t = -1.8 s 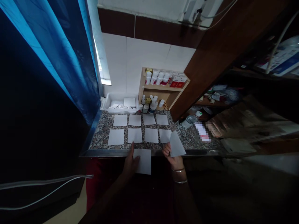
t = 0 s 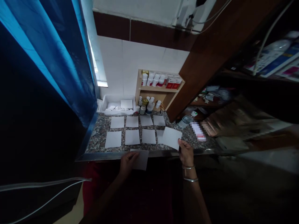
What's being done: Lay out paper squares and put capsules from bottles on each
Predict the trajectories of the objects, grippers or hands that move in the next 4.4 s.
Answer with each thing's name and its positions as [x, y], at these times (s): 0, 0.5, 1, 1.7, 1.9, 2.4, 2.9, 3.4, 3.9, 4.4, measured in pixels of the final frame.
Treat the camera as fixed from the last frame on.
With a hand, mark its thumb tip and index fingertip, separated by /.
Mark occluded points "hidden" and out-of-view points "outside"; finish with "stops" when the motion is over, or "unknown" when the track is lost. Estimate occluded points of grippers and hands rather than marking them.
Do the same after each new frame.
white paper square: [171, 138] [175, 137] [177, 137] stops
small stack of white paper squares: [140, 159] [141, 162] [141, 161] [139, 159] [136, 161] [134, 162] [136, 158] [136, 158] [137, 156] [140, 149]
left hand: [138, 154]/[139, 155] [140, 156]/[141, 157] [140, 156]/[141, 157] [136, 155]/[137, 152] [132, 156]/[130, 150] [125, 159]/[128, 160] [126, 156]/[127, 159] [128, 154]/[127, 158] [128, 154]/[129, 157] [134, 150]/[135, 147]

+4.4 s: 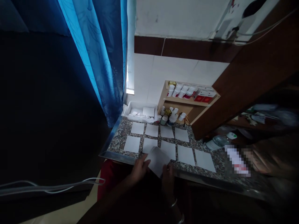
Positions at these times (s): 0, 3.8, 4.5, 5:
white bottle cap: [159, 118] [159, 118] [159, 118] [160, 126]
left hand: [151, 160]/[152, 158] [141, 181]/[140, 175] unknown
right hand: [165, 165]/[163, 163] [192, 146]/[191, 143] [164, 120]/[164, 117] [159, 118]/[161, 117]

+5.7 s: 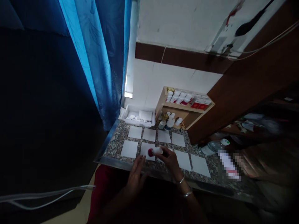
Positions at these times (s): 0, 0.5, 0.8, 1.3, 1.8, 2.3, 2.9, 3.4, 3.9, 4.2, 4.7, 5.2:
white capsule bottle with red label: [154, 152] [147, 170] [142, 175] [140, 173] [136, 176] [134, 175] [122, 179] [123, 171] [133, 174] [133, 170] [137, 163] [141, 157]
white bottle cap: [160, 151] [151, 168] [146, 172] [146, 170] [141, 173] [139, 171] [113, 150] stops
left hand: [147, 172]/[145, 157] [148, 175]/[149, 164] [146, 181]/[146, 169] [144, 179]/[144, 166] [139, 184]/[142, 174] [136, 182]/[139, 175] [123, 191]/[125, 172] [126, 178]/[125, 164] [136, 181]/[139, 168] [135, 174]/[138, 163] [133, 164]/[141, 157] [137, 160]/[145, 153]
right hand: [157, 153]/[158, 149] [151, 168]/[151, 166] [148, 176]/[146, 167] [145, 176]/[142, 166] [140, 176]/[136, 172] [138, 172]/[136, 170] [114, 151]/[113, 148] [130, 153]/[128, 150] [138, 172]/[137, 171] [141, 168]/[139, 166] [141, 163]/[140, 164] [144, 157]/[143, 159]

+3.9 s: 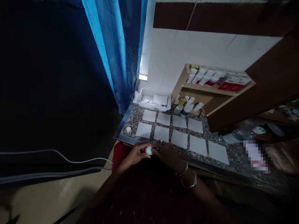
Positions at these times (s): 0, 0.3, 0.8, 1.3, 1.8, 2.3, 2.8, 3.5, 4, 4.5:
white capsule bottle with red label: [148, 150] [148, 147] [152, 141] [156, 136] [159, 134] [153, 135] [154, 131] [151, 123] [147, 119] [141, 117]
dark red capsule: hidden hidden hidden hidden hidden hidden hidden hidden [152, 119] [148, 113]
left hand: [151, 156]/[154, 145] [150, 150]/[153, 142] [148, 142]/[155, 137] [152, 138]/[159, 133] [154, 137]/[161, 131] [150, 135]/[156, 131] [149, 132]/[157, 128] [147, 125]/[153, 120] [146, 121]/[148, 115] [143, 120]/[142, 113]
right hand: [153, 148]/[152, 148] [156, 145]/[154, 144] [156, 141]/[155, 143] [159, 137]/[158, 138] [163, 135]/[160, 137] [160, 136]/[157, 138] [157, 133]/[157, 133] [151, 123]/[153, 124] [152, 118]/[153, 118] [149, 115]/[149, 115]

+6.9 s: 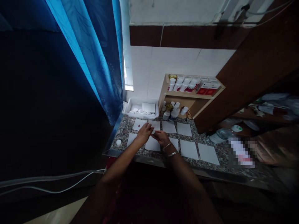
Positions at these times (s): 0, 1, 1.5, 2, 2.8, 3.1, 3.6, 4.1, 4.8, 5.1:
white capsule bottle with red label: [152, 131] [145, 130] [144, 130] [145, 129] [156, 132] stops
dark red capsule: hidden hidden hidden hidden hidden hidden [158, 133] [159, 130] [168, 127] [168, 126]
left hand: [151, 132]/[155, 129] [147, 134]/[146, 127] [145, 133]/[144, 127] [146, 133]/[146, 126] [156, 133]/[158, 131] [152, 133]/[157, 129] [152, 136]/[155, 129] [155, 137]/[155, 128] stops
right hand: [152, 131]/[154, 132] [155, 127]/[154, 127] [154, 127]/[152, 127] [156, 125]/[155, 125] [156, 132]/[157, 133] [157, 132]/[157, 133] [157, 134]/[158, 133] [159, 131]/[157, 130] [168, 128]/[167, 130] [168, 125]/[168, 127]

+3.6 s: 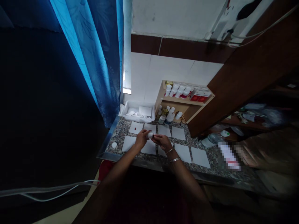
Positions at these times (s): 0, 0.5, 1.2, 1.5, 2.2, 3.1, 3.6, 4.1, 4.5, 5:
white capsule bottle with red label: [149, 136] [150, 134] [149, 135] [150, 135] [154, 136] [158, 138] [160, 140] [158, 141] [157, 139] [163, 140]
dark red capsule: [154, 136] [155, 134] [163, 131] stops
left hand: [148, 139]/[151, 132] [151, 140]/[151, 131] [150, 141]/[150, 133] [151, 140]/[152, 132] [151, 136]/[156, 133] [157, 139]/[160, 137] [163, 140]/[164, 139] [159, 141]/[160, 142] [152, 140]/[158, 136] [162, 142]/[162, 141]
right hand: [153, 137]/[154, 136] [155, 134]/[153, 133] [164, 132]/[162, 133] [164, 129]/[163, 131] [156, 137]/[156, 137] [158, 139]/[158, 139] [162, 140]/[159, 140] [159, 143]/[158, 143] [162, 141]/[159, 141] [159, 141]/[158, 141]

